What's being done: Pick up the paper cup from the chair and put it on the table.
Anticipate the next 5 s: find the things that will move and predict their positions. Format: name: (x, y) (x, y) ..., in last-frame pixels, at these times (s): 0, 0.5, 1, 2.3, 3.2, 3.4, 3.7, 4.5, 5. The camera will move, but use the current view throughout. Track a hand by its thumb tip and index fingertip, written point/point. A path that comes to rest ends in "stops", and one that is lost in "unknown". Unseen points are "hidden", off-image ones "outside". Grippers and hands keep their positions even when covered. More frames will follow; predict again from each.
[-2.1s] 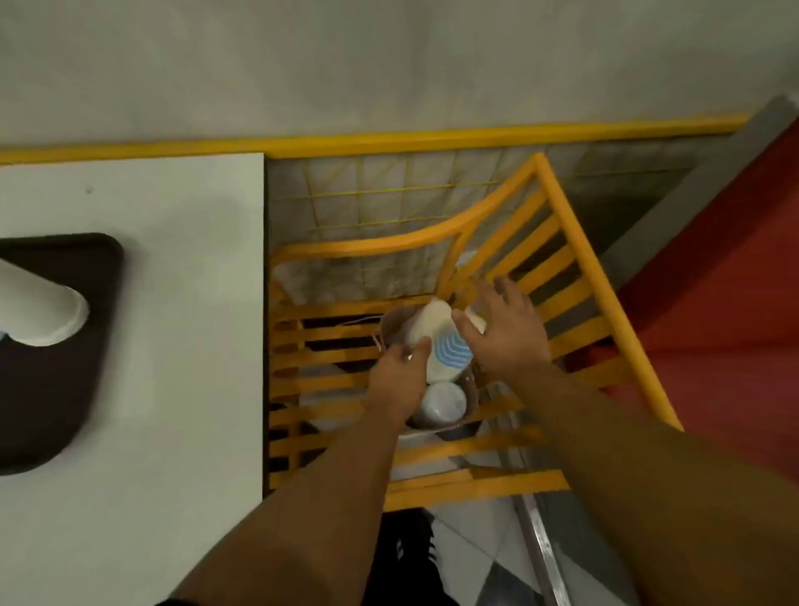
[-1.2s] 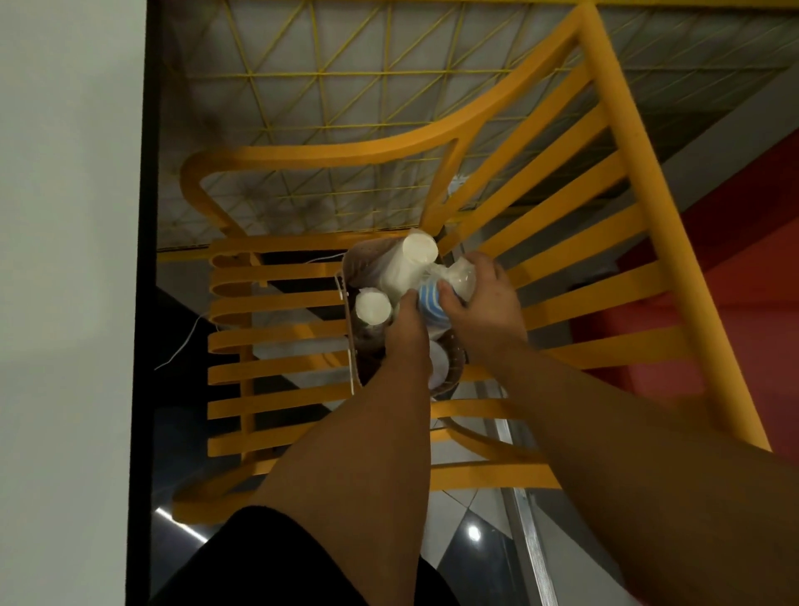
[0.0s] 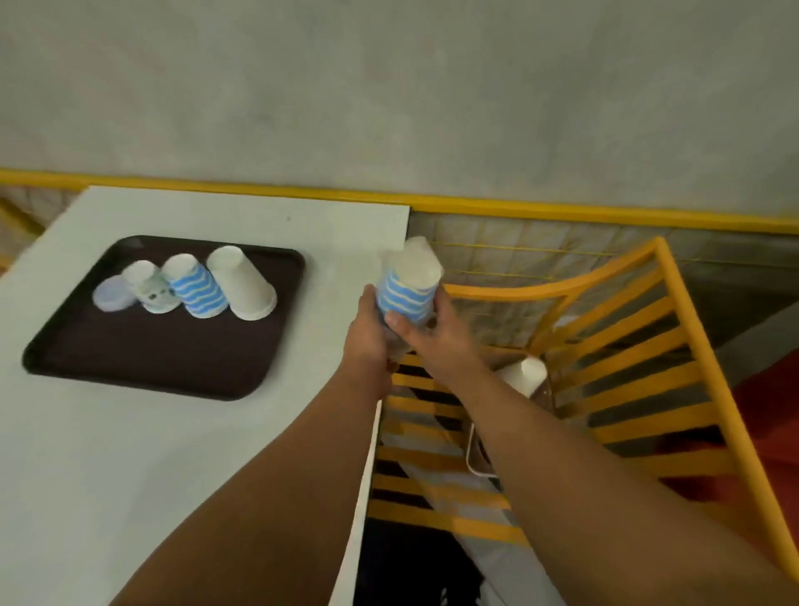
wrapped stack of blue wave-striped paper cups: (406, 297) (338, 321) (333, 321) (306, 337) stops
wrapped stack of translucent plastic lids: (527, 455) (527, 455) (527, 455) (527, 455) (525, 453) (523, 455) (524, 456) (528, 443) (553, 408)
left hand: (376, 286)/(407, 299) (290, 319)/(314, 330) (259, 327)/(287, 341) (521, 398)/(520, 407) (526, 425)/(530, 442) (520, 425)/(529, 439) (523, 431)/(518, 441) (520, 416)/(525, 430) (550, 378)/(551, 409)
right hand: (385, 314)/(408, 278) (287, 331)/(320, 305) (277, 339)/(324, 305) (528, 420)/(535, 421) (528, 436)/(551, 429) (529, 439)/(545, 431) (529, 441)/(545, 432) (535, 419)/(555, 413) (565, 379)/(571, 378)

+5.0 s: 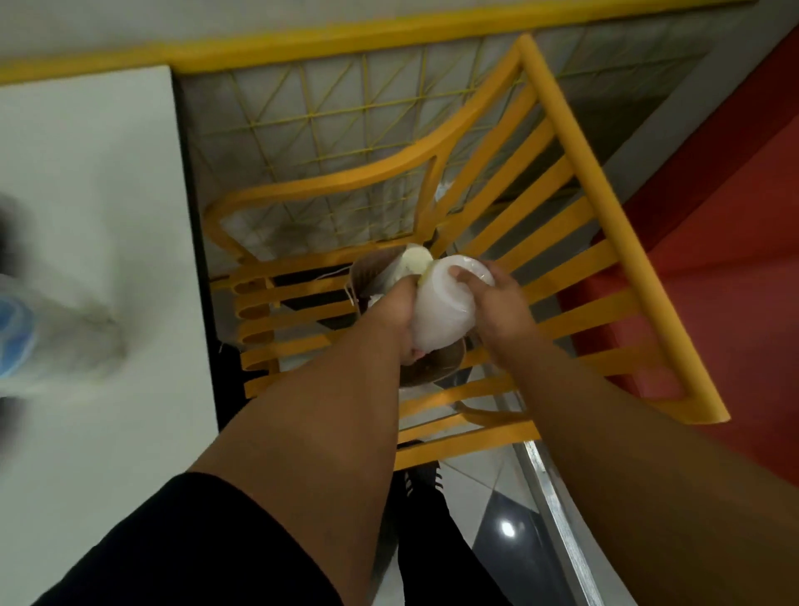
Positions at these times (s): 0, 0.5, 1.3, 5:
wrapped stack of translucent plastic lids: (446, 304) (216, 306) outside hidden
left hand: (433, 269)/(444, 304) (191, 230)/(284, 293) outside unknown
right hand: (449, 266)/(456, 262) (249, 183)/(227, 208) outside unknown

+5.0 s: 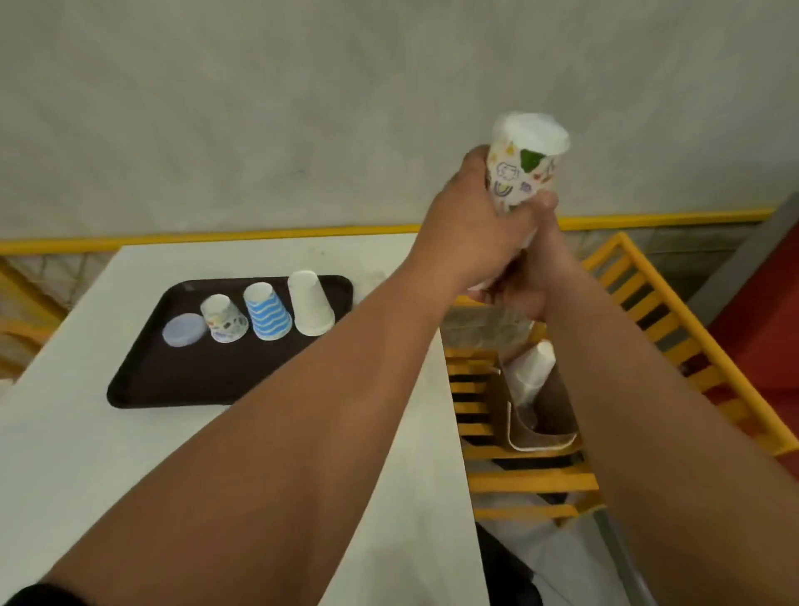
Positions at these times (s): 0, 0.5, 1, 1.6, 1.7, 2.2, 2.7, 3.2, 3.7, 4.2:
wrapped stack of colorful patterned paper cups: (517, 187) (301, 354) (336, 457) (358, 448) stops
stack of white paper cups: (529, 372) (529, 372) (529, 372) (529, 372) (529, 372) (538, 366) (547, 360) (524, 378) (530, 363) (623, 206)
clear plastic cup sleeve with yellow label: (527, 372) (527, 372) (527, 372) (527, 372) (527, 372) (537, 366) (547, 360) (523, 378) (529, 364) (622, 206)
left hand: (553, 193)/(509, 152) (346, 404)/(320, 339) (354, 497)/(348, 437) (348, 488)/(339, 429) (287, 435)/(290, 423) (583, 290)/(571, 296) (557, 356)/(546, 335) (535, 365)/(532, 341) (553, 343)/(546, 322) (672, 201)/(625, 156)
right hand: (528, 189)/(471, 216) (351, 327)/(310, 365) (367, 441)/(347, 447) (421, 436)/(406, 445) (452, 427)/(436, 433) (544, 347)/(539, 357) (557, 385)/(551, 389) (533, 378)/(522, 380) (536, 366)/(519, 369) (625, 220)/(587, 226)

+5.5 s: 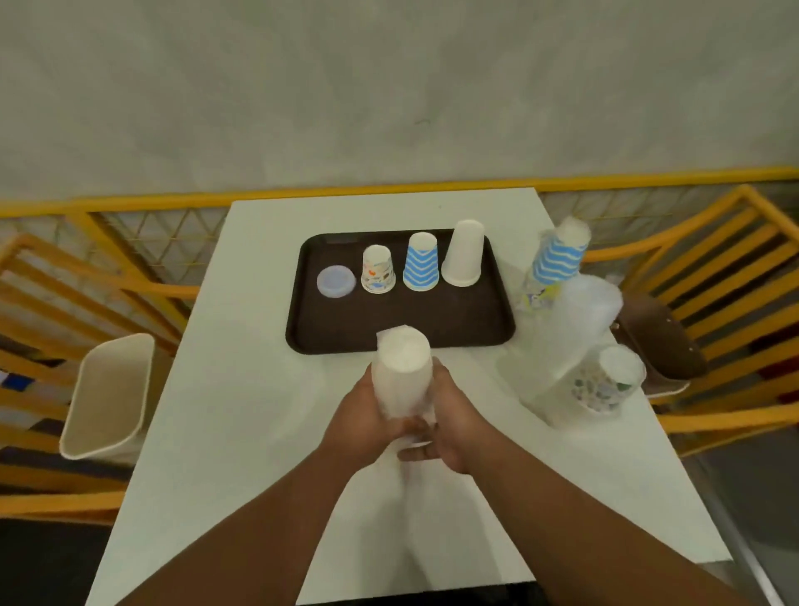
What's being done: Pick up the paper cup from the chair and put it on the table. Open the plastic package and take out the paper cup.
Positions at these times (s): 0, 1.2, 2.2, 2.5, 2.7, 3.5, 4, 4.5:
stack of white paper cups: (402, 374) (387, 381) (391, 402) (391, 402) (393, 412) (290, 395) stops
clear plastic cup sleeve with yellow label: (402, 371) (372, 332) (400, 181) (432, 251) (427, 271) (395, 287) (411, 282) (402, 267)
left hand: (428, 424)/(400, 369) (397, 368)/(382, 342) (332, 10)/(328, 47) (414, 278)/(350, 244) (422, 393)/(411, 332) (361, 313)/(298, 230) (383, 281)/(384, 279) (320, 240)/(301, 226)
right hand: (430, 357)/(403, 386) (393, 327)/(372, 303) (433, 222)/(418, 231) (484, 279)/(476, 288) (476, 300)/(473, 305) (447, 311)/(441, 317) (402, 325)/(401, 227) (435, 272)/(448, 283)

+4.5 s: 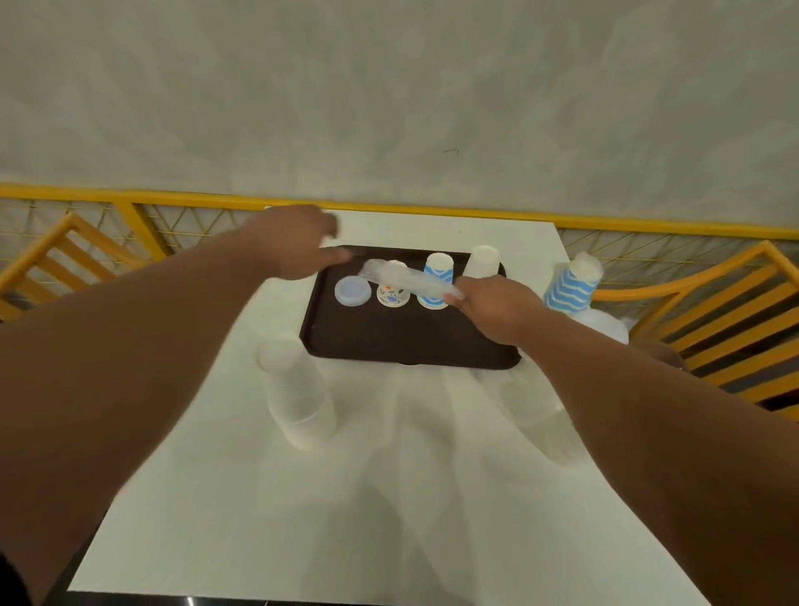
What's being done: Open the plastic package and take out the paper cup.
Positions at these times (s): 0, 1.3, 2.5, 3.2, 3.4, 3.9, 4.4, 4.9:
clear plastic cup sleeve with yellow label: (418, 284) (430, 383) (432, 387) (438, 390) (438, 393) (439, 389) stops
left hand: (345, 249)/(329, 234) (418, 389)/(409, 364) (419, 403)/(403, 371) (419, 376)/(409, 349) (414, 390)/(414, 361) (440, 414)/(438, 377) (445, 412)/(434, 373) (442, 411)/(431, 372)
right hand: (448, 290)/(460, 302) (444, 400)/(455, 381) (454, 404)/(470, 379) (455, 411)/(468, 382) (455, 427)/(466, 389) (479, 406)/(497, 380) (463, 402)/(481, 374) (458, 401)/(488, 379)

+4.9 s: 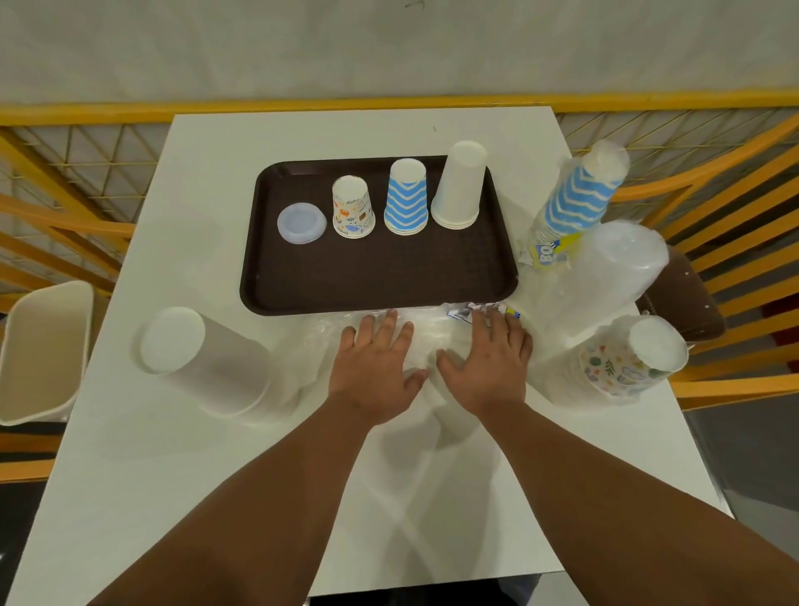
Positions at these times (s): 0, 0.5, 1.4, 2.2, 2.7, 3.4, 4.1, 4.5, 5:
clear plastic cup sleeve with yellow label: (422, 332) (421, 334) (412, 344) (413, 348) (398, 346) (498, 317) (529, 308) (526, 316) (524, 318)
left hand: (423, 365)/(407, 317) (435, 377)/(435, 325) (417, 386)/(401, 332) (414, 396)/(396, 336) (410, 400)/(402, 364) (510, 323)/(505, 298) (528, 304)/(527, 276) (534, 308)/(521, 296) (514, 302)/(506, 298)
right hand: (442, 349)/(477, 317) (453, 356)/(460, 315) (425, 370)/(436, 328) (428, 378)/(435, 329) (402, 401)/(411, 324) (482, 353)/(525, 306) (493, 352)/(529, 311) (472, 357)/(504, 319) (475, 345)/(518, 311)

